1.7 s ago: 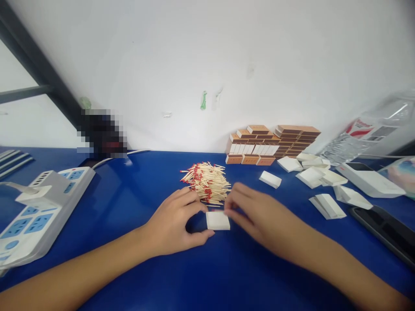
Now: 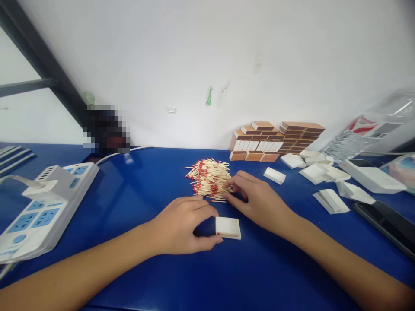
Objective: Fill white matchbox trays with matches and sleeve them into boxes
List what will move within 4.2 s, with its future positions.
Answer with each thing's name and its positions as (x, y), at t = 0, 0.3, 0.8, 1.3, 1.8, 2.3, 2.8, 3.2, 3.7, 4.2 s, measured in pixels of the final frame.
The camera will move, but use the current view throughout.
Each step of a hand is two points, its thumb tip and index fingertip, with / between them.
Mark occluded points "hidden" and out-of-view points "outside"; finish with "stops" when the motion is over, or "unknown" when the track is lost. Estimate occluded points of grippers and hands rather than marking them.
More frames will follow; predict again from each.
white matchbox tray: (228, 228) (227, 225) (220, 207) (227, 230) (226, 225) (222, 212) stops
red-tipped match: (228, 234) (227, 231) (220, 213) (227, 236) (226, 232) (222, 218) hidden hidden hidden hidden
red-tipped match: hidden (222, 191) (222, 199) (228, 229) (227, 224) (222, 211) hidden hidden hidden hidden
red-tipped match: hidden hidden hidden hidden (224, 188) (223, 188) (222, 209) hidden hidden hidden
left hand: (221, 240)/(217, 223) (219, 235)/(217, 219) (214, 217)/(209, 206) (220, 239)/(219, 222) (219, 236)/(218, 218) (214, 223)/(212, 208) (217, 225)/(211, 205) (206, 202)/(199, 200) (202, 194)/(198, 197) (223, 196)/(219, 206)
right hand: (227, 192)/(227, 190) (226, 189)/(229, 192) (229, 201)/(231, 202) (230, 196)/(231, 194) (226, 190)/(227, 189) (230, 189)/(230, 190) (227, 203)/(228, 204) (232, 193)/(233, 196) (234, 191)/(235, 196) (220, 196)/(219, 206)

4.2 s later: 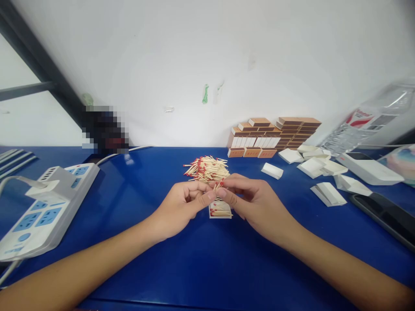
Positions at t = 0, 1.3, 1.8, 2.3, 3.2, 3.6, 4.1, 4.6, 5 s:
left hand: (219, 191)/(217, 201) (216, 218)/(210, 202) (216, 219)/(209, 204) (215, 221)/(211, 207) (216, 223)/(211, 209) (216, 219)/(210, 203) (217, 224)/(213, 209) stops
right hand: (216, 191)/(216, 201) (230, 210)/(237, 212) (227, 208)/(227, 213) (225, 209)/(226, 212) (225, 212)/(221, 217) (229, 208)/(230, 212) (224, 212)/(224, 215) (222, 211)/(228, 219) (225, 211)/(225, 215)

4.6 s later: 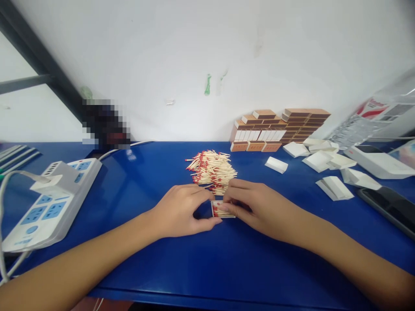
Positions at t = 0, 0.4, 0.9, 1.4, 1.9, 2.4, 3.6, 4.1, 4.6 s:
white matchbox tray: (223, 209) (222, 208) (219, 202) (219, 202) (226, 214) (224, 209) (227, 213) (221, 204) (221, 201)
left hand: (220, 219)/(213, 206) (219, 218)/(215, 204) (217, 213)/(212, 199) (217, 214)/(212, 199) (222, 222)/(216, 206) (221, 223)/(216, 205) (220, 219)/(215, 206) (217, 213)/(212, 199) (218, 209)/(211, 195)
right hand: (224, 205)/(231, 212) (227, 205)/(227, 209) (241, 176)/(239, 180) (239, 179)/(238, 183) (230, 209)/(231, 209) (235, 185)/(238, 190) (221, 201)/(226, 206) (229, 182)/(228, 185) (226, 191)/(223, 194)

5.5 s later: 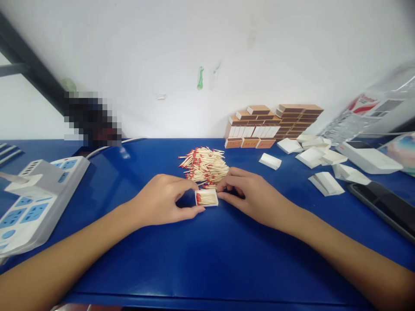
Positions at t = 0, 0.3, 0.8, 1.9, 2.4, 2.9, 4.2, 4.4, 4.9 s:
white matchbox tray: (207, 198) (206, 198) (209, 201) (217, 211) (209, 200) stops
left hand: (201, 206)/(198, 193) (201, 206)/(198, 194) (204, 208)/(200, 195) (209, 218)/(205, 204) (204, 208)/(199, 194) (207, 210)/(200, 198) (208, 212)/(203, 199) (207, 214)/(204, 200) (206, 211)/(202, 197)
right hand: (222, 193)/(222, 195) (228, 187)/(231, 191) (220, 196)/(217, 197) (227, 183)/(228, 186) (230, 185)/(233, 188) (223, 197)/(225, 201) (225, 186)/(225, 189) (226, 187)/(226, 191) (225, 188)/(228, 190)

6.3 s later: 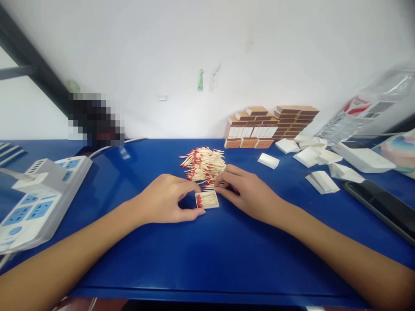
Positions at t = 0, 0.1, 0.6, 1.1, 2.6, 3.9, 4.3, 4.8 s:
white matchbox tray: (207, 200) (209, 204) (207, 199) (206, 190) (210, 199) (205, 189) (206, 189) (212, 206)
left hand: (202, 209)/(200, 197) (203, 212)/(202, 200) (203, 209)/(201, 196) (202, 200)/(199, 186) (206, 207)/(201, 196) (201, 195)/(198, 182) (203, 199)/(201, 186) (210, 214)/(204, 205)
right hand: (218, 187)/(219, 189) (218, 188)/(220, 190) (221, 188)/(224, 190) (224, 187)/(227, 190) (216, 195)/(218, 196) (230, 174)/(230, 178) (220, 194)/(216, 197) (214, 205)/(218, 207)

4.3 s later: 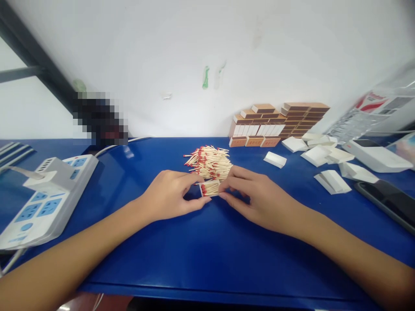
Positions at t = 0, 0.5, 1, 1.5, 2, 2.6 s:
white matchbox tray: (211, 188) (218, 205) (218, 205) (219, 206) (217, 201) (216, 197)
left hand: (208, 199)/(206, 185) (215, 214)/(209, 204) (215, 214)/(210, 203) (215, 216)/(211, 204) (212, 210)/(209, 197) (211, 206)/(207, 193)
right hand: (225, 193)/(222, 196) (220, 204)/(223, 206) (221, 200)/(223, 203) (221, 201)/(221, 203) (241, 178)/(237, 181) (231, 182)/(234, 185)

